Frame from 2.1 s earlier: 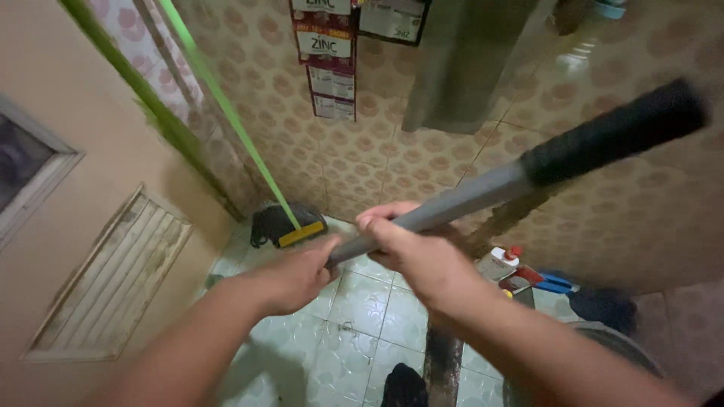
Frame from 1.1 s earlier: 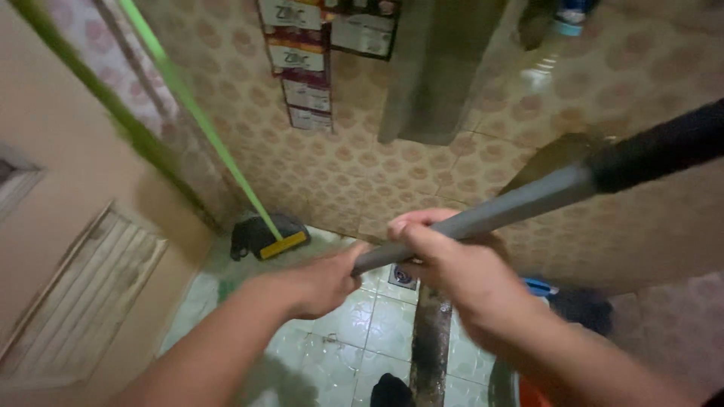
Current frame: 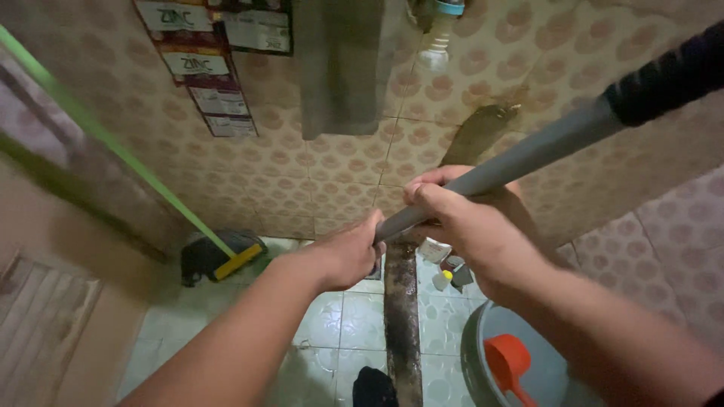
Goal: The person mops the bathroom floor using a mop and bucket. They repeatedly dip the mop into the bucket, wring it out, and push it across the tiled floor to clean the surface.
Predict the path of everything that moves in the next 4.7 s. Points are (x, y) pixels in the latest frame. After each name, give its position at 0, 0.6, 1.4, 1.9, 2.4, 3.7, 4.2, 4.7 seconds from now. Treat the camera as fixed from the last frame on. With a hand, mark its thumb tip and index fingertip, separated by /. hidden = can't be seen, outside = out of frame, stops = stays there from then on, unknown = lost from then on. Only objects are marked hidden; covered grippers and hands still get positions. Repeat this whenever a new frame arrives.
gray-handled floor brush with green and blue bristles: (398, 223) (282, 302) (428, 265) (280, 335) (348, 277) (395, 240) (279, 296) (406, 240)
left hand: (384, 244)/(378, 234) (274, 331)/(277, 312) (392, 288)/(402, 263) (266, 362)/(263, 349) (332, 297)/(334, 278) (371, 271)/(370, 253) (270, 318)/(270, 296) (381, 263)/(383, 250)
right hand: (423, 189)/(415, 188) (287, 270)/(289, 275) (473, 236)/(461, 230) (290, 309)/(287, 311) (365, 253)/(358, 259) (432, 208)/(416, 211) (283, 274)/(282, 279) (431, 211)/(420, 214)

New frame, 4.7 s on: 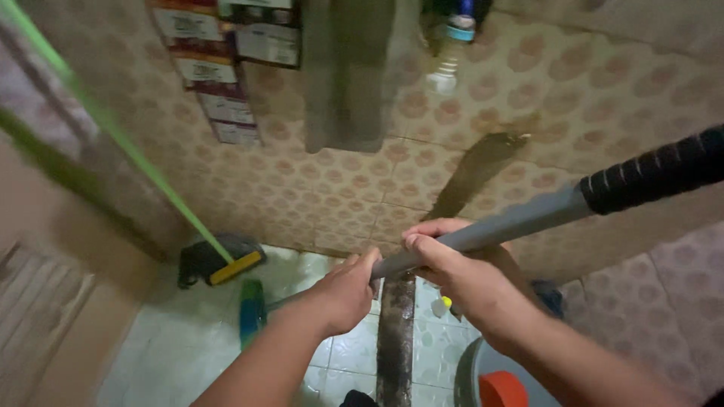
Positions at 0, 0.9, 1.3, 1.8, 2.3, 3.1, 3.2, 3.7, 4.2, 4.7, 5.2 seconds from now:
gray-handled floor brush with green and blue bristles: (395, 265) (321, 290) (231, 399) (385, 397) outside outside outside (480, 370) outside outside (479, 370)
left hand: (369, 286)/(373, 272) (299, 315)/(303, 298) outside/(233, 398) outside/(360, 392) outside outside outside outside/(447, 367) outside outside (462, 403)/(443, 362)
right hand: (418, 239)/(408, 241) (343, 257)/(334, 257) (215, 389)/(225, 384) (418, 394)/(398, 373) outside outside outside (527, 358)/(500, 346) (495, 406)/(465, 399) outside (522, 352)/(495, 345)

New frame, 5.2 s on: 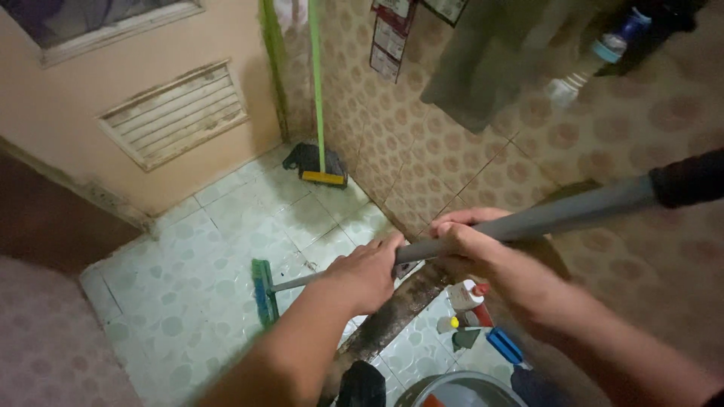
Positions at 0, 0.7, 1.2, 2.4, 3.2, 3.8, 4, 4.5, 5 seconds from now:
gray-handled floor brush with green and blue bristles: (416, 251) (255, 332) (337, 306) (223, 378) (397, 321) (269, 361) (304, 349) (435, 322) (400, 334)
left hand: (389, 274)/(397, 248) (249, 351)/(255, 330) (322, 322)/(325, 304) (226, 386)/(230, 362) (373, 335)/(376, 317) (260, 377)/(264, 361) (292, 356)/(292, 336) (408, 330)/(417, 311) (372, 342)/(382, 313)
right hand: (452, 233)/(439, 232) (262, 316)/(257, 314) (347, 296)/(341, 299) (211, 378)/(215, 376) (429, 314)/(414, 309) (272, 359)/(274, 356) (311, 349)/(308, 344) (462, 329)/(460, 321) (447, 331)/(434, 320)

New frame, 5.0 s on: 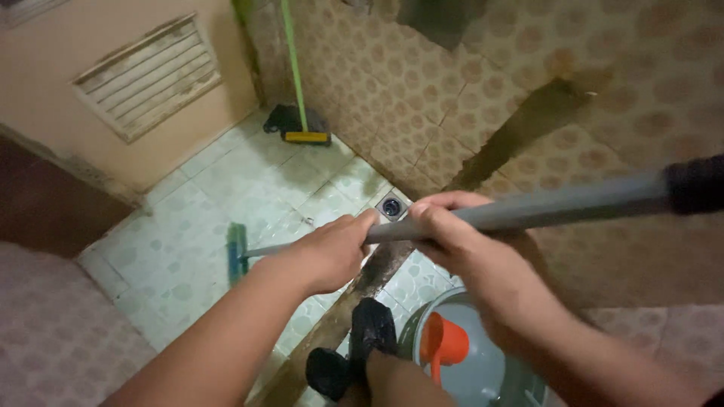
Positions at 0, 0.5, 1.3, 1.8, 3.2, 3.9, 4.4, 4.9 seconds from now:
gray-handled floor brush with green and blue bristles: (390, 232) (393, 245) (478, 220) (413, 216) (508, 220) (596, 196) (565, 218) (560, 209)
left hand: (365, 248)/(373, 222) (374, 260)/(379, 245) (440, 236)/(450, 221) (385, 232)/(397, 220) (471, 236)/(471, 227) (556, 212)/(558, 201) (517, 230)/(521, 220) (520, 226)/(532, 208)
right hand: (434, 211)/(421, 208) (418, 232)/(411, 230) (536, 209)/(516, 209) (441, 199)/(433, 203) (562, 202)/(542, 204) (659, 179)/(639, 179) (633, 202)/(610, 205) (618, 191)/(596, 197)

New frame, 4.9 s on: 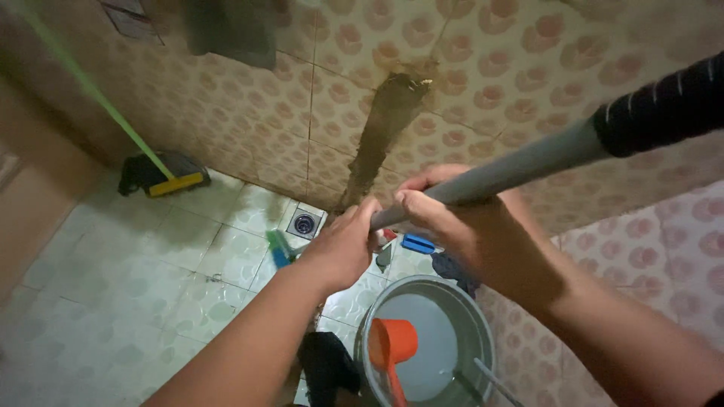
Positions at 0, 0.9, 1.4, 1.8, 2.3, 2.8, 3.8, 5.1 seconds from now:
gray-handled floor brush with green and blue bristles: (388, 217) (266, 310) (267, 291) (351, 228) (302, 205) (133, 325) (265, 248) outside
left hand: (372, 238)/(378, 214) (252, 342)/(254, 310) (255, 323)/(257, 289) (333, 259)/(339, 231) (301, 234)/(294, 205) (126, 363)/(136, 321) (256, 296)/(255, 249) outside
right hand: (406, 200)/(401, 204) (284, 284)/(285, 283) (268, 269)/(268, 272) (371, 204)/(364, 203) (316, 174)/(319, 170) (114, 294)/(118, 301) (276, 219)/(274, 218) outside

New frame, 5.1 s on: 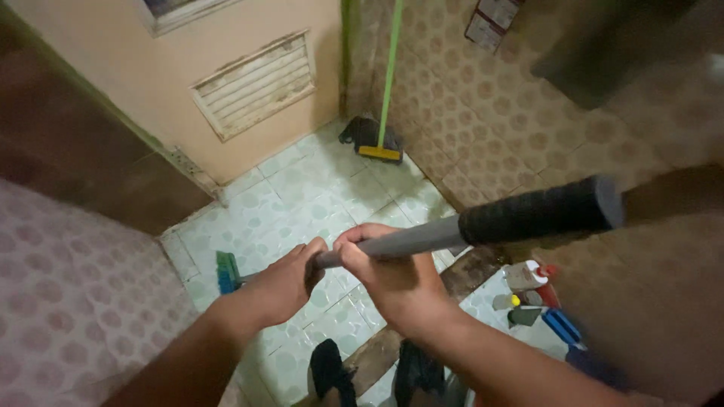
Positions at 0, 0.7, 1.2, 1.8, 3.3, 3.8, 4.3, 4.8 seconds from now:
gray-handled floor brush with green and blue bristles: (328, 259) (574, 300) (458, 247) (513, 265) (699, 319) outside (619, 252) outside
left hand: (319, 275)/(318, 268) (525, 305)/(526, 291) (418, 256)/(427, 246) (472, 272)/(474, 263) (628, 327)/(657, 289) (686, 320)/(697, 301) (574, 259)/(575, 247) (699, 299)/(711, 280)
right hand: (342, 247)/(338, 253) (654, 298)/(624, 289) (505, 237)/(489, 241) (563, 257)/(545, 254) outside outside (682, 247)/(662, 249) outside

